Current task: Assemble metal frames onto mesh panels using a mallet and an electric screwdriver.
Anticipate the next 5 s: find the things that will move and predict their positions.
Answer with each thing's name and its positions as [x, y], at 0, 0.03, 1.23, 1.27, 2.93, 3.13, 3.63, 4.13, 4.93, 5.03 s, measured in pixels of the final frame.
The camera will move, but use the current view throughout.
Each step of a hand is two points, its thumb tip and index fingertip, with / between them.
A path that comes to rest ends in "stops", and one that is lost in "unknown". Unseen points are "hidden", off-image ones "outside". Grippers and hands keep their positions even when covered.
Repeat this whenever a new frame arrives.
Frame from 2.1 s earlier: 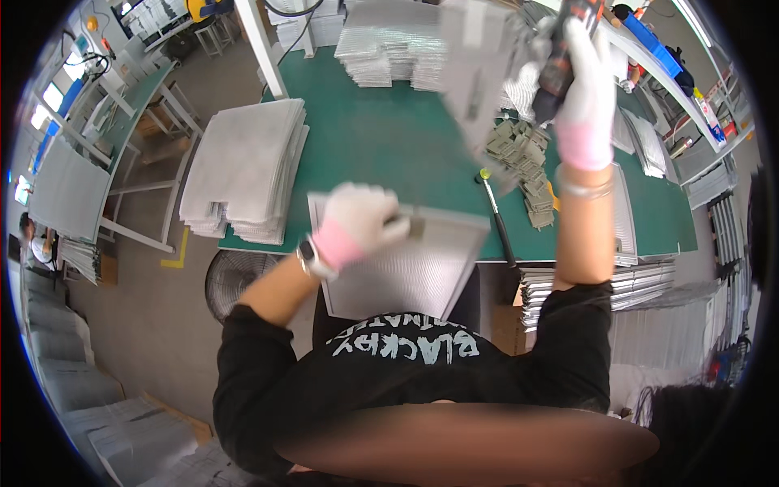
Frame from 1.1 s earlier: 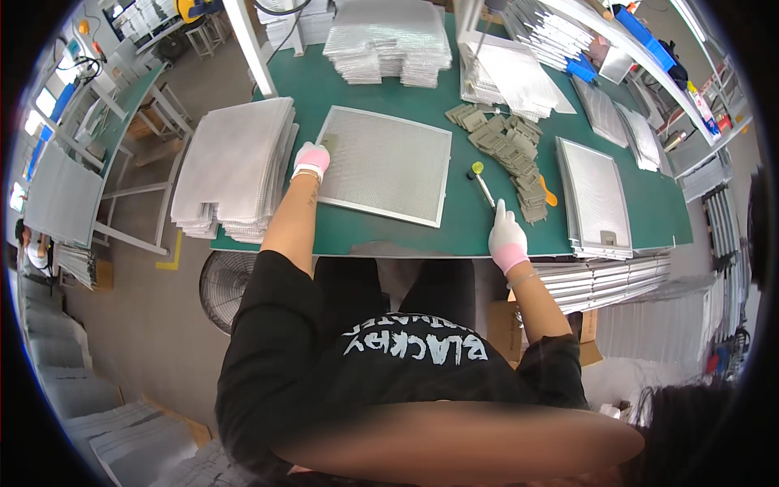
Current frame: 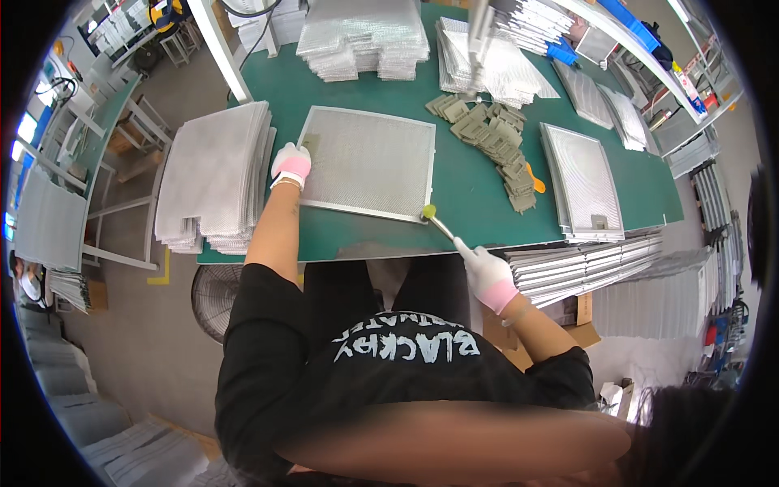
framed mesh filter panel: [368, 162] [368, 162] [541, 180] [554, 168] [582, 175] stops
mallet with yellow-green head: [458, 242] [459, 241] [481, 202] stops
notched fine mesh sheet: [212, 168] [212, 168] [205, 176] [207, 174] [365, 185] [353, 174] [366, 174] [366, 174] hidden hidden
notched open mesh sheet: [363, 24] [363, 24] [363, 24] [363, 24] [363, 24] [356, 19] [351, 11] [356, 105] [370, 178] [370, 178]
left hand: [300, 145]/[293, 150] [301, 145]/[293, 150] [238, 211]/[204, 193] [237, 219]/[202, 201] [365, 233]/[355, 198] [363, 213]/[343, 179] [375, 213]/[352, 184] [279, 186]/[300, 170] [335, 225]/[312, 206] [335, 225]/[312, 206]
right hand: [472, 260]/[460, 236] [472, 261]/[460, 237] [596, 223]/[600, 213] [603, 222]/[608, 213] [369, 26]/[392, 16] [393, 35]/[422, 20] [397, 0]/outside [435, 142]/[434, 120] [423, 205]/[424, 187] [423, 206]/[424, 187]

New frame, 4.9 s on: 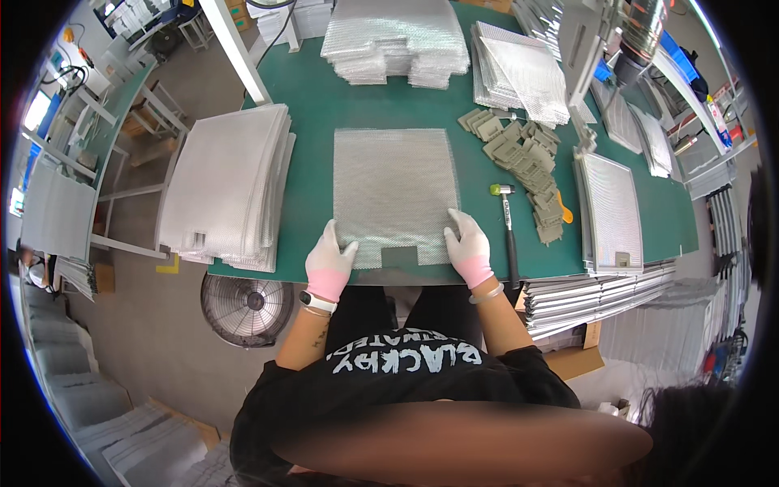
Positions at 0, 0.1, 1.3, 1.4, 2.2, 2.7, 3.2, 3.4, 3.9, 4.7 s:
notched shiny mesh sheet: [526, 71] [526, 71] [384, 101] [340, 146] [398, 194] [395, 194] [402, 212] [396, 218] stops
olive-gray plastic latch: hidden hidden hidden hidden hidden hidden [512, 155] [489, 170] [404, 301] [401, 301]
left hand: [355, 243]/[332, 221] [356, 243]/[332, 221] [404, 210]/[403, 180] [370, 206]/[362, 182] [367, 234]/[342, 199] [365, 235]/[339, 201] [372, 262]/[366, 228] [393, 312]/[395, 309] [377, 287]/[387, 286] [351, 284]/[359, 288]
right hand: [448, 229]/[452, 210] [448, 230]/[451, 210] [416, 229]/[468, 175] [415, 246]/[458, 190] [442, 234]/[460, 203] [441, 230]/[453, 204] [501, 166]/[505, 159] [488, 184]/[493, 179] [412, 292]/[412, 294] [407, 295]/[402, 304]

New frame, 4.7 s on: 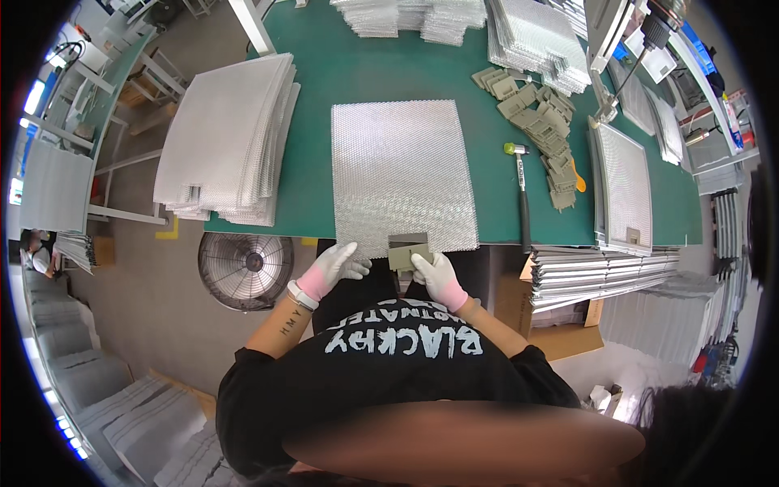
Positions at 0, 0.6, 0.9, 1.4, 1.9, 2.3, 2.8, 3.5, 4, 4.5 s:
notched shiny mesh sheet: [403, 177] [402, 177] [401, 178] [399, 177] [414, 181] [426, 196] [445, 188] [515, 189] stops
olive-gray plastic latch: [409, 257] [406, 256] [405, 260] [408, 254] [443, 260] [459, 261] [482, 244] stops
aluminum frame strip: hidden hidden hidden hidden hidden hidden hidden hidden [570, 294] [497, 262]
left hand: [354, 241]/[362, 247] [353, 251]/[370, 250] [397, 257]/[404, 259] [378, 260]/[393, 262] [432, 232]/[443, 193] [444, 248]/[452, 213] [403, 184]/[409, 163] [401, 257]/[408, 209] [433, 280]/[446, 269] [355, 198]/[386, 194]
right hand: [413, 255]/[407, 265] [409, 257]/[410, 269] [434, 245]/[426, 258] [428, 248]/[423, 253] [446, 257]/[428, 256] [451, 253]/[444, 251] [420, 295]/[415, 294] [547, 267]/[566, 261] [550, 293]/[544, 296] [573, 284]/[563, 289]

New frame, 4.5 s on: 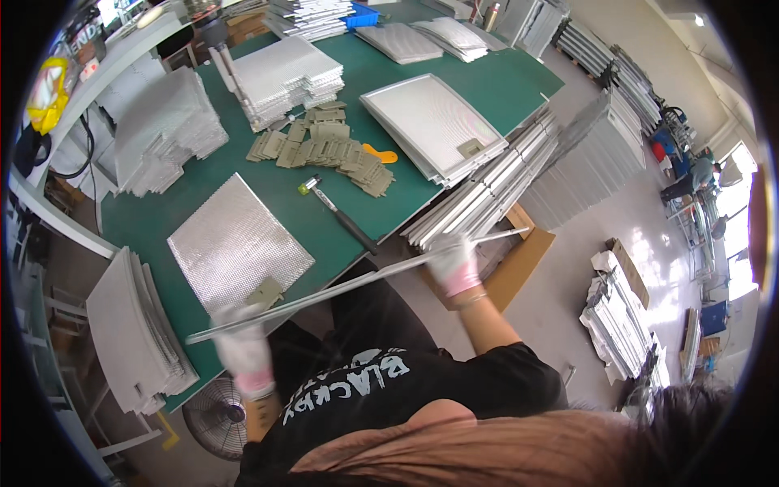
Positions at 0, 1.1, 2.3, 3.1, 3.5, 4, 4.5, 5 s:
notched shiny mesh sheet: [240, 250] [246, 278] [225, 260] [213, 245] [137, 275] [114, 142] [117, 162] [176, 229]
olive-gray plastic latch: [264, 292] [263, 328] [257, 289] [267, 296] [219, 353] [180, 258] [189, 269] [227, 298]
aluminum frame strip: [359, 281] [364, 327] [378, 298] [378, 310] [311, 391] [249, 321] [245, 323] [252, 315]
left hand: [218, 323]/[234, 304] [311, 314]/[323, 306] [288, 292]/[294, 277] [230, 335]/[193, 315] [171, 395]/[158, 370] [141, 297]/[131, 287] [150, 307]/[139, 292] [178, 310]/[164, 287]
right hand: [457, 232]/[451, 243] [311, 262]/[303, 257] [284, 241]/[292, 239] [319, 242]/[312, 236] [279, 262]/[259, 241] [245, 192]/[273, 196] [257, 196]/[255, 188] [272, 212]/[261, 191]

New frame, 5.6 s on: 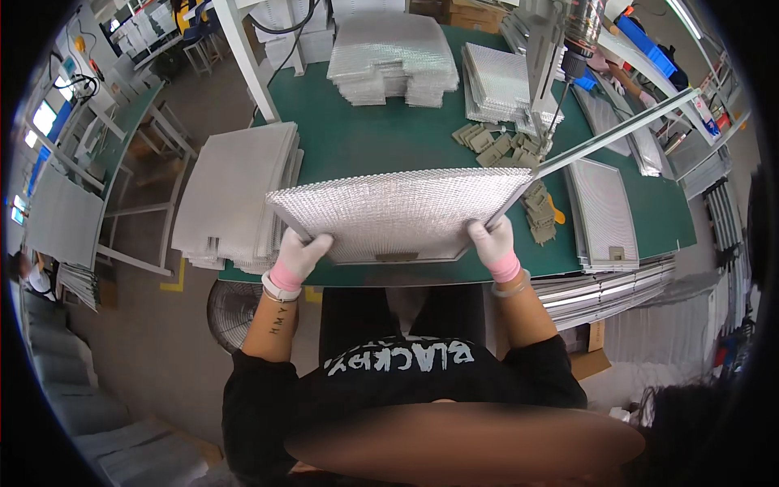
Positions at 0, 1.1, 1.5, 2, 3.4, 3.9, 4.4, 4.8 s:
notched shiny mesh sheet: [397, 217] [429, 317] [425, 324] [414, 293] [416, 315] [417, 252] [411, 277] [424, 219]
olive-gray plastic latch: [396, 257] [403, 256] [407, 262] [400, 247] [410, 256] [404, 246] [398, 236] [417, 260]
aluminum frame strip: [397, 262] [403, 251] [411, 252] [401, 244] [415, 250] [561, 228] [399, 233] [418, 264]
left hand: [328, 239]/[332, 220] [320, 359]/[375, 344] [377, 311]/[404, 285] [312, 331]/[331, 324] [364, 260]/[381, 253] [347, 277]/[335, 272] [333, 333]/[328, 317] [340, 206]/[337, 198]
right hand: [468, 223]/[468, 202] [532, 321]/[526, 320] [529, 336]/[518, 331] [526, 290]/[515, 292] [520, 322]/[512, 312] [523, 231]/[505, 229] [517, 273]/[507, 267] [513, 202]/[581, 169]

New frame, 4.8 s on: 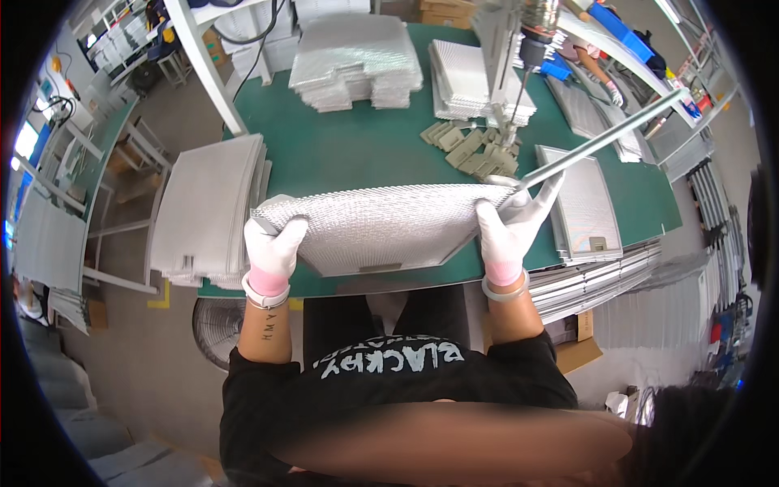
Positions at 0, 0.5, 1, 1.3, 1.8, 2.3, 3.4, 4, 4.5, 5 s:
orange electric screwdriver with gray screw feeder: [523, 34] [523, 34] [523, 34] [523, 34] [523, 34] [523, 34] [523, 34] [523, 34] [508, 20] [524, 64]
mallet with yellow-green head: [482, 261] [482, 261] [482, 261] [482, 261] [482, 261] [482, 261] [595, 211] [504, 234] [480, 242] [480, 242]
notched shiny mesh sheet: [383, 226] [385, 232] [364, 244] [359, 244] [357, 238] [357, 243] [326, 189] [327, 186] [326, 189] [330, 183]
olive-gray plastic latch: [380, 268] [379, 272] [368, 280] [360, 285] [358, 284] [356, 287] [270, 190] [273, 189] [272, 190] [280, 184]
aluminum frame strip: [381, 272] [381, 276] [369, 284] [361, 289] [359, 289] [357, 293] [259, 186] [262, 183] [261, 185] [268, 177]
left hand: [301, 219]/[299, 211] [300, 214]/[297, 210] [316, 225]/[300, 204] [313, 203]/[250, 178] [288, 196]/[266, 177] [283, 203]/[267, 190] [463, 192]/[455, 140] [455, 185]/[451, 136] [459, 191]/[440, 175] [452, 184]/[445, 181]
right hand: [475, 202]/[548, 163] [491, 207]/[470, 180] [431, 220]/[393, 201] [431, 209]/[382, 196] [427, 205]/[376, 189] [425, 210]/[381, 194] [580, 246]/[594, 193] [504, 254]/[504, 216] outside outside

